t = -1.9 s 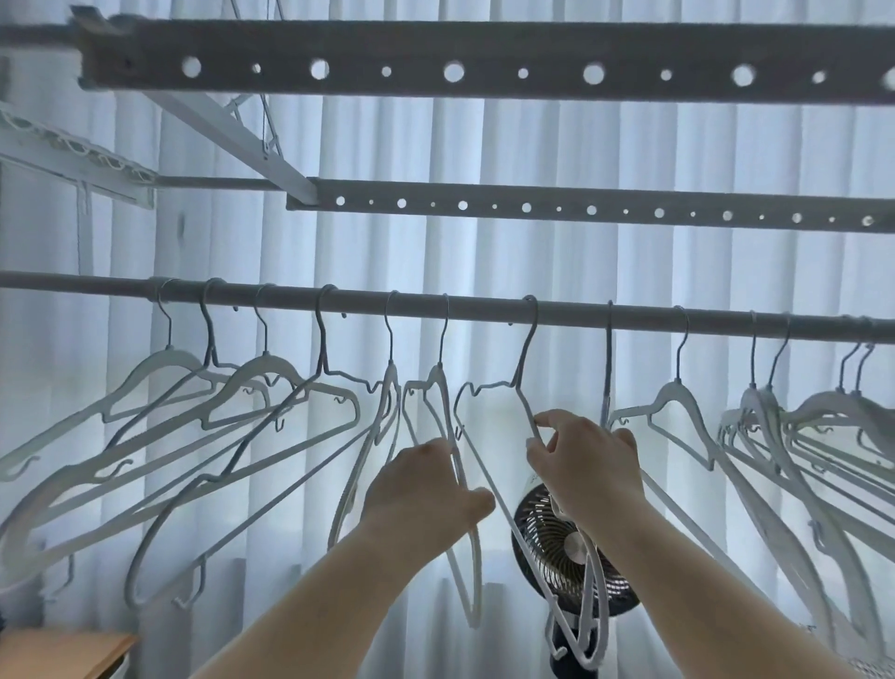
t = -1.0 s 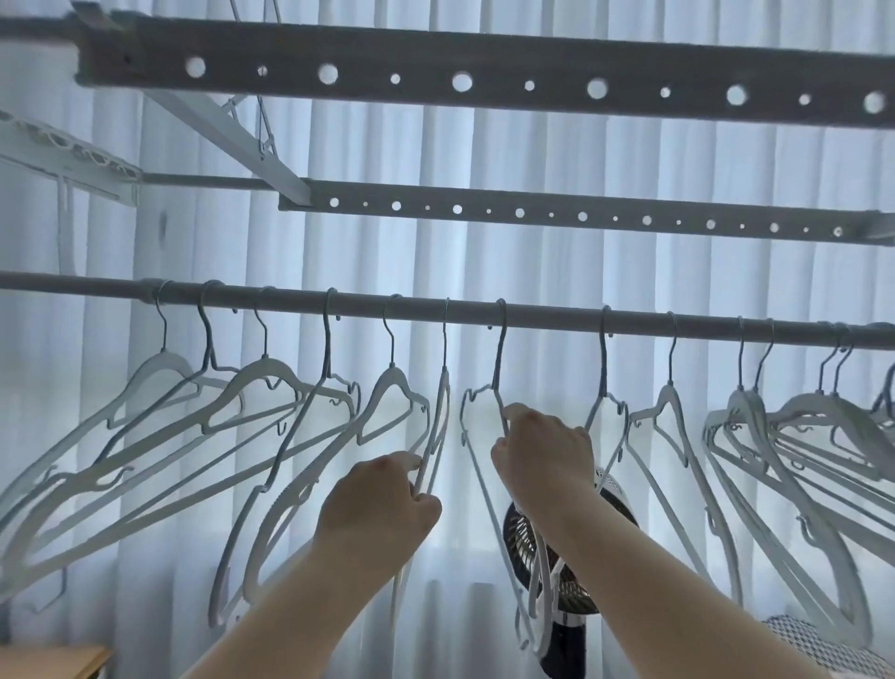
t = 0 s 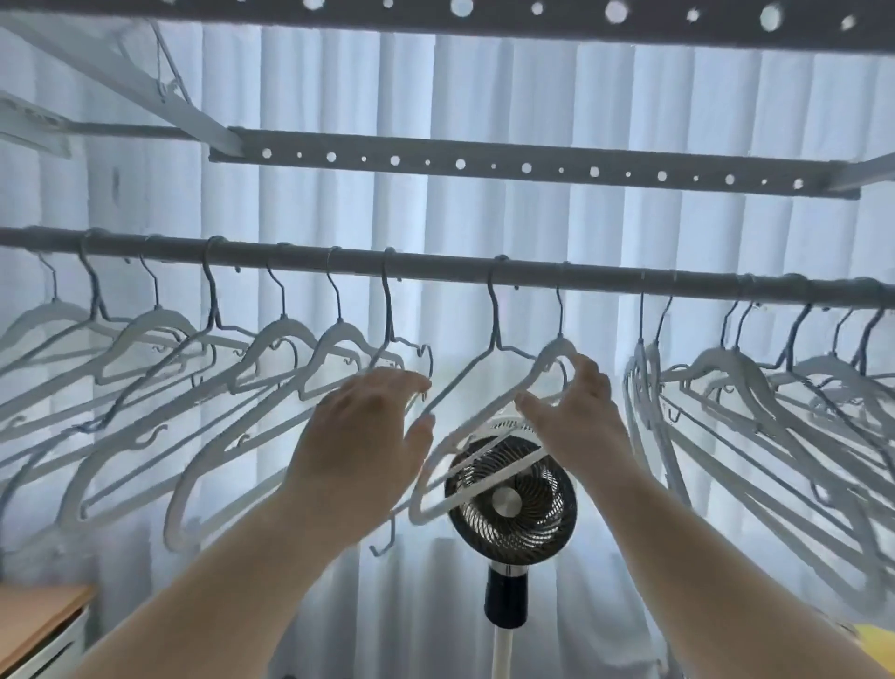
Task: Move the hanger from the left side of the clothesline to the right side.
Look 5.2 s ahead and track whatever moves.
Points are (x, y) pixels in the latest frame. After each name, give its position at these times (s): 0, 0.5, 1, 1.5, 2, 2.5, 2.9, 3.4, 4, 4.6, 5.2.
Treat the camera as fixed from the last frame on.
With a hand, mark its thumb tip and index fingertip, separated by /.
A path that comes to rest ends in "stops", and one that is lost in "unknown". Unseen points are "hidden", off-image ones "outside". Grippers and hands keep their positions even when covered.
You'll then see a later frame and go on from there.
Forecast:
gray wire hanger: (468, 434) (489, 448) (484, 445) (441, 434) (411, 437) (410, 435) (409, 432) (409, 443) stops
white plastic hanger: (510, 427) (551, 440) (553, 440) (567, 451) (556, 450) (544, 443) (508, 445) (459, 434) stops
white plastic hanger: (643, 434) (643, 434) (643, 434) (643, 434) (643, 434) (643, 434) (643, 434) (643, 434) (643, 434) (649, 468) (609, 453)
white plastic hanger: (664, 437) (664, 437) (664, 437) (664, 437) (664, 437) (664, 437) (664, 437) (664, 437) (664, 437) (649, 445) (644, 454)
left hand: (432, 387)/(435, 349) (472, 436)/(451, 417) (469, 464)/(474, 441) (408, 445)/(434, 454) (365, 445)/(382, 438) (365, 439)/(389, 441) (363, 442)/(384, 466) (438, 453)/(419, 428) (735, 465)/(764, 476) (733, 431)/(724, 446) (639, 423)/(636, 406)
right hand: (516, 387)/(564, 350) (524, 384)/(557, 376) (532, 425)/(541, 386) (554, 424)/(549, 388) (552, 425)/(544, 389) (544, 420)/(530, 390) (511, 411)/(507, 379) (611, 399)/(603, 362) (773, 387)/(758, 385) (654, 388)/(638, 377) (638, 377)/(630, 344)

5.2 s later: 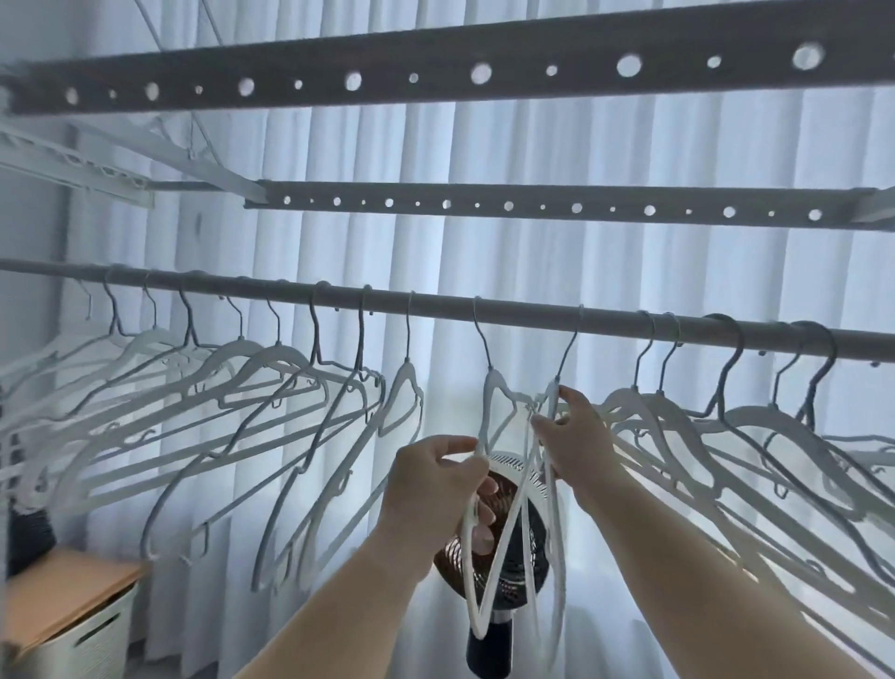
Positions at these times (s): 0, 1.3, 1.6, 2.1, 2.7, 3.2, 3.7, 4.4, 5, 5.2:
white plastic hanger: (496, 490) (428, 472) stops
white plastic hanger: (548, 497) (524, 495) (516, 492) (497, 485) stops
white plastic hanger: (685, 504) (685, 504) (685, 504) (685, 504) (685, 504) (630, 521) (594, 491) (573, 488) (584, 489) (581, 490)
white plastic hanger: (727, 504) (727, 504) (727, 504) (727, 504) (727, 504) (698, 543) (706, 534) (664, 522) (686, 535) (691, 538)
left hand: (483, 458)/(485, 440) (423, 450)/(428, 434) (433, 455)/(436, 440) (418, 439)/(407, 406) (635, 473)/(655, 457) (692, 539)/(657, 500) (610, 513)/(616, 508) (566, 507)/(577, 484) stops
right hand: (537, 414)/(546, 381) (517, 416)/(517, 376) (509, 414)/(517, 382) (523, 393)/(553, 368) (719, 454)/(712, 456) (659, 478)/(652, 443) (673, 474)/(654, 428) (643, 470)/(631, 429) (661, 478)/(646, 432) (667, 480)/(650, 434)

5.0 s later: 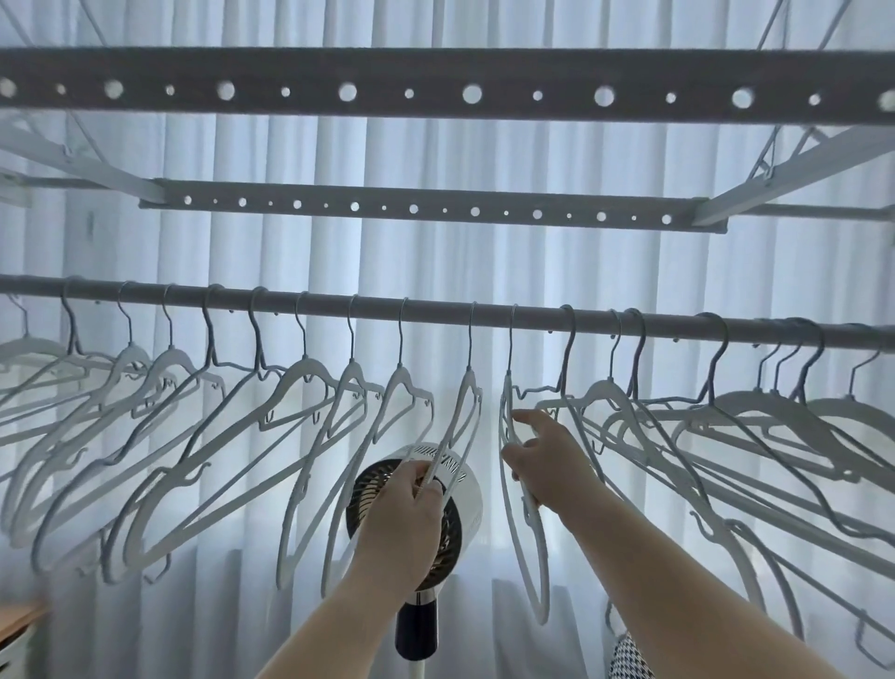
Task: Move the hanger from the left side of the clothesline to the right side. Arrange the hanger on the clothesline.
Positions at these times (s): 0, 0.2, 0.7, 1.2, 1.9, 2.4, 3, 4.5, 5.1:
gray wire hanger: (587, 476) (587, 476) (587, 476) (587, 476) (587, 476) (605, 498) (599, 485) (676, 493) (623, 500)
white plastic hanger: (664, 483) (664, 483) (664, 483) (664, 483) (651, 503) (722, 509) (756, 506) (875, 498) (832, 504)
gray wire hanger: (699, 504) (699, 504) (699, 504) (699, 504) (670, 517) (712, 520) (744, 516) (811, 525) (819, 530)
left hand: (429, 468)/(441, 457) (424, 468)/(436, 456) (437, 461)/(433, 456) (438, 445)/(446, 417) (662, 514)/(618, 461) (622, 531)/(599, 494) (611, 518)/(583, 483) (752, 509)/(705, 448) (701, 522)/(659, 451)
right hand: (509, 443)/(504, 407) (513, 444)/(508, 408) (502, 433)/(506, 404) (602, 385)/(595, 370) (639, 457)/(643, 446) (654, 468)/(676, 488) (697, 462)/(699, 480) (795, 476)/(795, 496) (796, 474)/(798, 498)

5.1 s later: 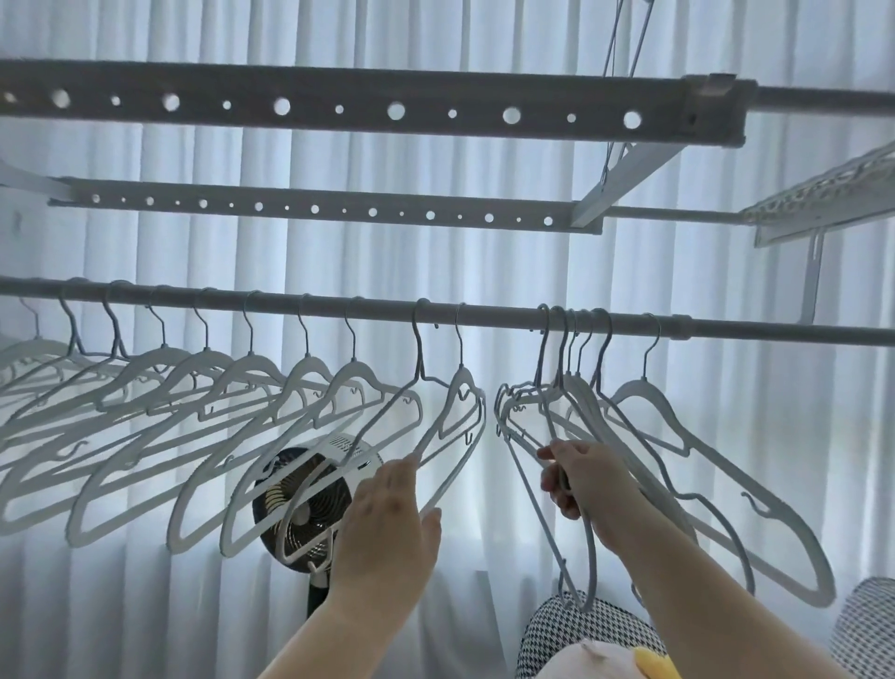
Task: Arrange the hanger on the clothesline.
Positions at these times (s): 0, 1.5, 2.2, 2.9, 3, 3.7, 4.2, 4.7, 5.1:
gray wire hanger: (371, 462) (393, 452) (369, 449) (375, 444) (347, 461) stops
white plastic hanger: (441, 448) (427, 453) (427, 453) (427, 453) (427, 453) (421, 443) (413, 442) (427, 444) (430, 441)
gray wire hanger: (552, 487) (500, 481) (486, 478) (492, 482) (492, 482) (501, 482) (485, 480) (505, 481) (500, 486)
left hand: (434, 479)/(416, 421) (347, 448)/(351, 476) (316, 445)/(320, 475) (364, 446)/(344, 445) (405, 436)/(396, 426) (392, 461)/(399, 428) (383, 464)/(387, 431) (403, 464)/(398, 434) (415, 465)/(387, 416)
right hand: (550, 441)/(538, 460) (502, 446)/(486, 455) (488, 441)/(472, 451) (490, 443)/(477, 452) (480, 441)/(478, 458) (499, 445)/(481, 454) (483, 440)/(465, 450) (503, 441)/(486, 449) (497, 440)/(484, 453)

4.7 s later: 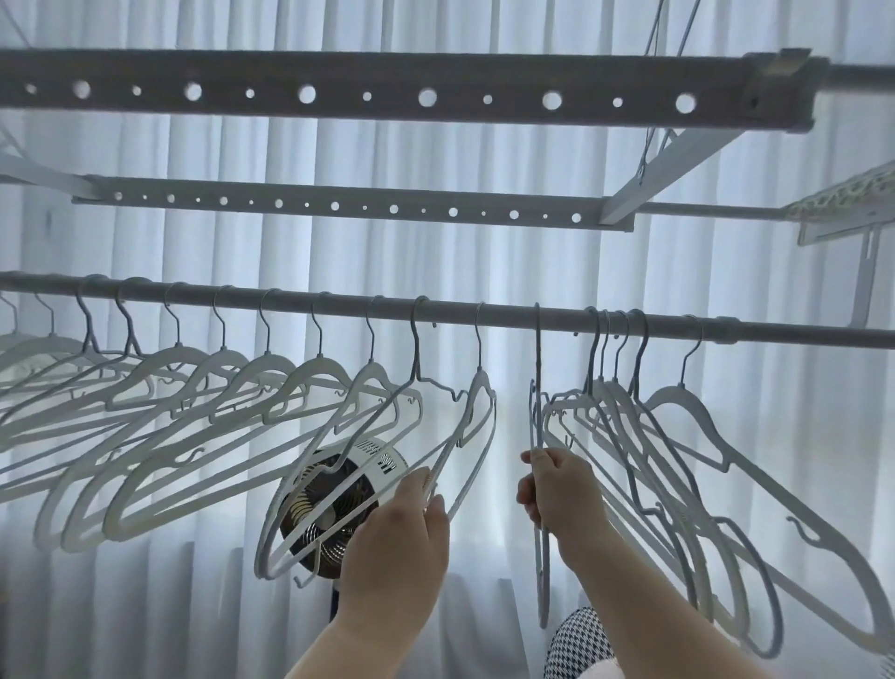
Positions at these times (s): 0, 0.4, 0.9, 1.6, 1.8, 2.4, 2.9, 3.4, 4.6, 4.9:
gray wire hanger: (622, 490) (622, 490) (622, 490) (655, 507) (664, 511) (625, 502) stops
white plastic hanger: (643, 490) (643, 490) (643, 490) (729, 519) (747, 517) (739, 506) (726, 507) (705, 501) (733, 502) (723, 505)
white plastic hanger: (667, 490) (667, 490) (667, 490) (752, 521) (766, 518) (752, 509) (737, 510) (715, 497) (751, 503) (744, 507)
gray wire hanger: (692, 507) (692, 507) (692, 507) (804, 538) (828, 539) (837, 533) (830, 540) (850, 540) outside outside
left hand: (430, 477)/(423, 443) (444, 480)/(413, 425) (505, 530)/(521, 502) (648, 561)/(674, 556) (634, 558)/(684, 570) (600, 557)/(652, 578) (615, 556)/(596, 518) (723, 528)/(656, 470) (794, 539)/(753, 517) (764, 543)/(777, 553)
right hand: (535, 453)/(518, 461) (529, 451)/(516, 466) (657, 467)/(638, 441) (647, 501)/(642, 517) (663, 502)/(669, 517) (695, 495)/(701, 526) (701, 492)/(703, 528) (732, 501)/(726, 518) (847, 478)/(828, 448) (783, 519)/(763, 519)

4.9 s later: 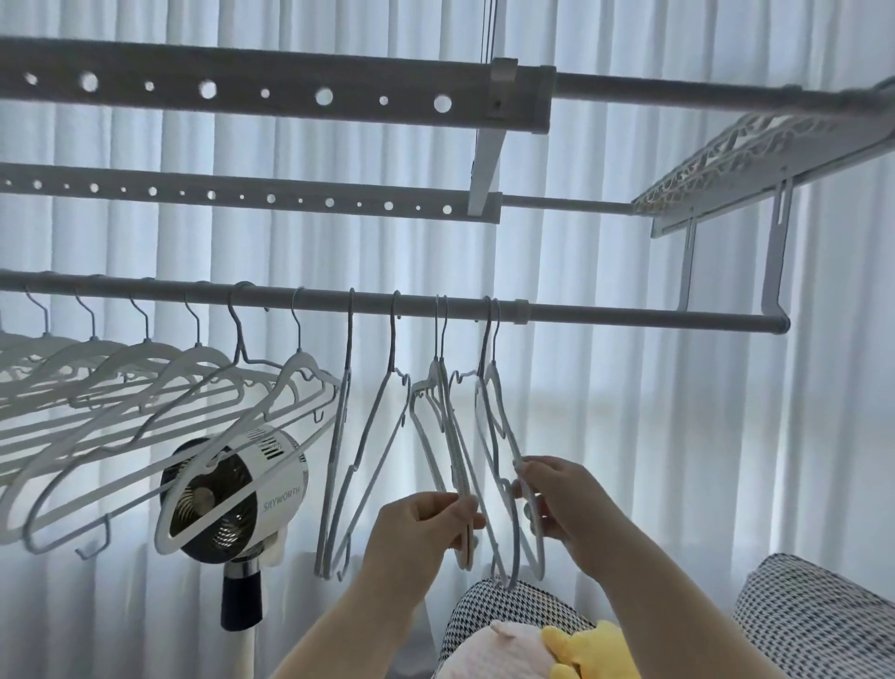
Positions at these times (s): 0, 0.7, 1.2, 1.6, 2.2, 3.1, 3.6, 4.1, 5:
white plastic hanger: (445, 459) (448, 458) (428, 461) (412, 457) (396, 458) (398, 459) (400, 456) (402, 453) (388, 456)
white plastic hanger: (457, 459) (456, 458) (439, 461) (433, 457) stops
gray wire hanger: (492, 476) (492, 476) (474, 477) (458, 468) (456, 476) (465, 475) (463, 474) (458, 468) (447, 471)
white plastic hanger: (513, 462) (537, 463) (497, 456) (491, 457) (488, 453) (514, 457) stops
left hand: (470, 489)/(478, 496) (465, 492)/(470, 500) (441, 493)/(445, 498) (430, 484)/(436, 497) (409, 493)/(415, 499) (417, 511)/(408, 489) (411, 509)/(407, 487) (413, 502)/(406, 483) (372, 478)/(367, 458)
right hand: (514, 471)/(498, 473) (549, 437)/(557, 403) (474, 438)/(494, 422) (459, 455)/(484, 427) (468, 427)/(459, 451) (480, 439)/(480, 411) (487, 470)/(495, 451) (504, 480)/(491, 464) (466, 458)/(485, 398)

